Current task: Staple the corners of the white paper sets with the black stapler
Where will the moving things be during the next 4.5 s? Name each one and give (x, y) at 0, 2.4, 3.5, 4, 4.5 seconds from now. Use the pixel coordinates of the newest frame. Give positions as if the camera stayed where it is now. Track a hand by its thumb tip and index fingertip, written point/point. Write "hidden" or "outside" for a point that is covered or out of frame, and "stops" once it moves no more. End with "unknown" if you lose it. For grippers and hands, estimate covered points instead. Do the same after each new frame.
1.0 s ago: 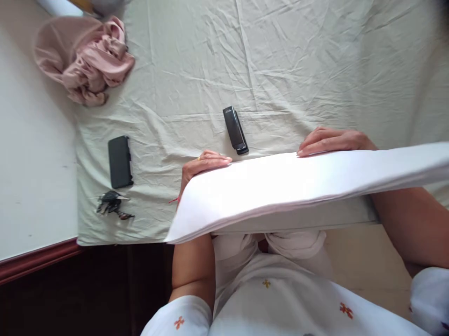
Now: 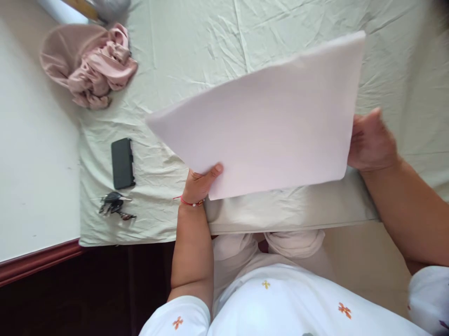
stack of white paper sheets: (274, 126) (301, 181) (300, 181) (304, 183) (309, 185)
left hand: (222, 166)/(220, 154) (240, 165)/(236, 172) (238, 158)/(235, 165) (243, 157)/(240, 163) (244, 162)/(245, 167)

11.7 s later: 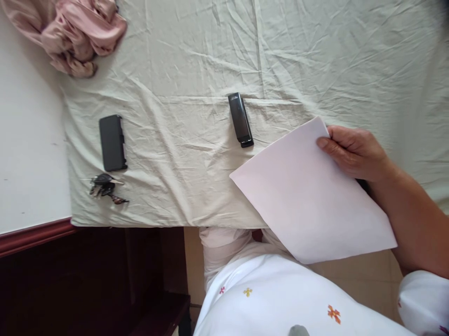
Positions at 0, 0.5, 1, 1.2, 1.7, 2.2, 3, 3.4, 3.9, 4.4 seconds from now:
stack of white paper sheets: (312, 194) (311, 190) (310, 185) (311, 180) (300, 168) (299, 165) (294, 166) stops

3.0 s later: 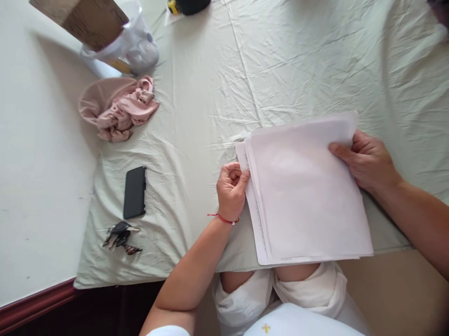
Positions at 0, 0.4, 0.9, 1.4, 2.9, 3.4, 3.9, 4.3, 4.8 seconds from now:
stack of white paper sheets: (305, 191) (307, 192) (307, 193) (308, 193) (311, 203) (306, 201) (303, 199) (299, 201) (296, 205)
left hand: (251, 169)/(241, 169) (247, 172)/(250, 174) (252, 174)/(244, 168) (241, 167)/(250, 174) (241, 169)/(248, 173) (249, 171)/(240, 183) (248, 170)/(240, 181) (246, 170)/(239, 178) (245, 169)/(238, 177)
right hand: (331, 147)/(325, 138) (333, 146)/(330, 141) (334, 146)/(332, 141) (336, 145)/(332, 137) (332, 148)/(326, 145) (340, 140)/(346, 148) unknown

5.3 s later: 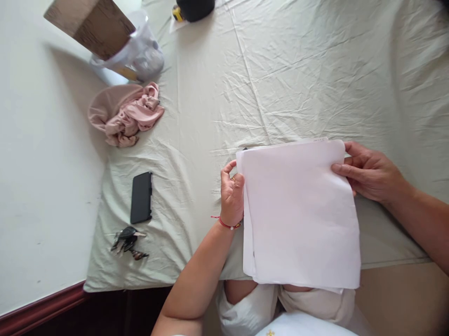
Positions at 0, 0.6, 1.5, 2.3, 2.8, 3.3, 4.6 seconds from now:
stack of white paper sheets: (298, 215) (296, 217) (276, 168) (287, 187) (279, 155) (267, 167) (322, 235)
left hand: (241, 173)/(237, 165) (254, 177)/(256, 177) (222, 175)/(218, 169) (221, 225)/(207, 214) (240, 215)/(227, 214) (243, 220)/(222, 205) (262, 243)/(252, 239)

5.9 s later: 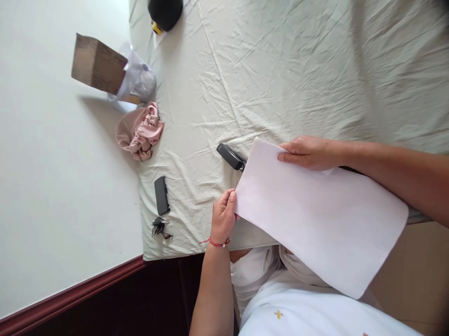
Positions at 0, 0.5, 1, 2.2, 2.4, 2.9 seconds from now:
stack of white paper sheets: (319, 213) (305, 196) (306, 198) (310, 200) (321, 201) (326, 189)
left hand: (236, 190)/(240, 193) (233, 193)/(237, 200) (242, 194)/(240, 188) (237, 191)/(239, 201) (235, 187)/(234, 195) (230, 179)/(229, 172)
right hand: (274, 157)/(284, 166) (276, 148)/(281, 160) (276, 151)/(277, 161) (276, 151)/(286, 159) (282, 146)/(289, 157) (290, 136)/(295, 147)

